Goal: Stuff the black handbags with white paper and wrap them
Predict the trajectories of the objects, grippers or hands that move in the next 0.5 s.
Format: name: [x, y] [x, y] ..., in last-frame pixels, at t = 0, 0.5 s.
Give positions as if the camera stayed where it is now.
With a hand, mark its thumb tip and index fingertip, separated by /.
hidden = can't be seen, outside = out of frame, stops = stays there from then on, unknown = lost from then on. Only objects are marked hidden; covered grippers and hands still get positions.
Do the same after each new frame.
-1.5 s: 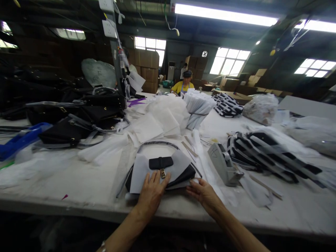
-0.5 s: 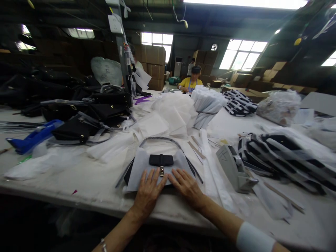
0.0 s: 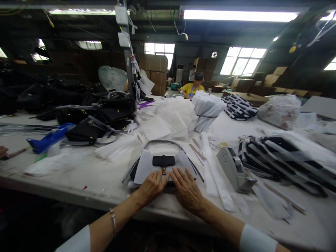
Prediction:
left hand: [161, 180]/[170, 173] [154, 173]/[166, 162]
right hand: [175, 187]/[170, 174] [174, 169]/[166, 162]

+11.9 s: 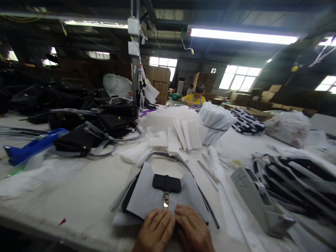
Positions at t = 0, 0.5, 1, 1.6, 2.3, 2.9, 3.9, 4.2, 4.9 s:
white rectangular foam pad: [195, 134] [195, 134] [195, 133] [160, 196] [160, 200] [166, 202] [168, 203] [168, 203] [169, 208]
right hand: [182, 224]/[174, 220] [195, 144]/[199, 140] [200, 142]/[201, 140] [185, 212]/[169, 199] [185, 214]/[169, 208] [179, 212]/[168, 209] [175, 225]/[167, 200] [177, 227]/[168, 203] [178, 225]/[173, 214]

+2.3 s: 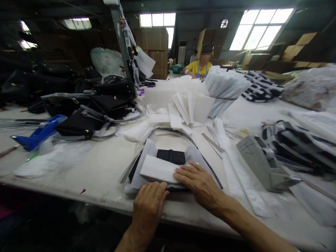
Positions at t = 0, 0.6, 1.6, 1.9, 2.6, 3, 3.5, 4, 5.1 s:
white rectangular foam pad: [164, 171] [169, 172] [172, 173] [171, 174] [173, 177] [175, 176] [174, 172] [174, 170] [172, 163]
left hand: [166, 189]/[168, 184] [164, 183]/[168, 182] [176, 186]/[172, 169] [174, 186]/[173, 171] [166, 191]/[177, 181] [168, 189]/[176, 178] [169, 184]/[176, 174] [172, 178]/[178, 169] [172, 173]/[179, 165]
right hand: [189, 181]/[174, 176] [183, 179]/[173, 177] [179, 189]/[171, 170] [182, 190]/[172, 172] [183, 189]/[177, 181] [184, 196]/[179, 180] [183, 186]/[177, 175] [186, 183]/[179, 170] [186, 177]/[180, 165]

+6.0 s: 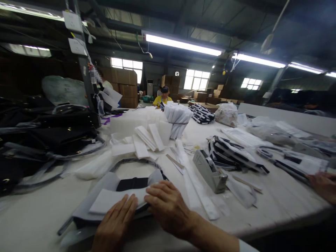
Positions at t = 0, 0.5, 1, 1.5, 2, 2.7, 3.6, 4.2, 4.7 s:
black handbag with white liner sheet: [126, 198] [121, 195] [117, 191] [112, 188] [114, 191] [132, 199] [147, 200] stops
long translucent white wrapping strip: [190, 183] [194, 182] [194, 181] [163, 191] [162, 204] [167, 221] [167, 236] [172, 234] [172, 235]
white rectangular foam pad: [121, 201] hidden hidden hidden hidden [133, 193] [149, 203] stops
right hand: [152, 203]/[147, 197] [182, 160]/[184, 157] [181, 158]/[182, 159] [156, 166]/[156, 157] [157, 234]/[154, 212] [163, 234]/[161, 228] [161, 188]/[161, 193] [159, 165]/[161, 164] [157, 169]/[163, 170]

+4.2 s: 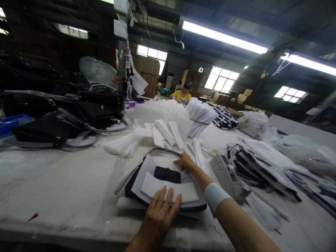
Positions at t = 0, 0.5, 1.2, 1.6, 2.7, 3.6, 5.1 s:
long translucent white wrapping strip: [181, 224] [182, 225] [185, 171] [188, 176] [186, 205] [184, 205] [183, 196]
left hand: [175, 208]/[181, 197] [175, 206]/[181, 196] [175, 207]/[181, 195] [175, 207]/[182, 195] [173, 206]/[183, 195] [174, 209]/[183, 198] [181, 215]/[186, 208]
right hand: [175, 159]/[177, 158] [174, 161]/[180, 164] [177, 159]/[179, 159] [183, 164]/[182, 165] outside/[178, 250] [180, 187]/[177, 173] [190, 208]/[186, 208]

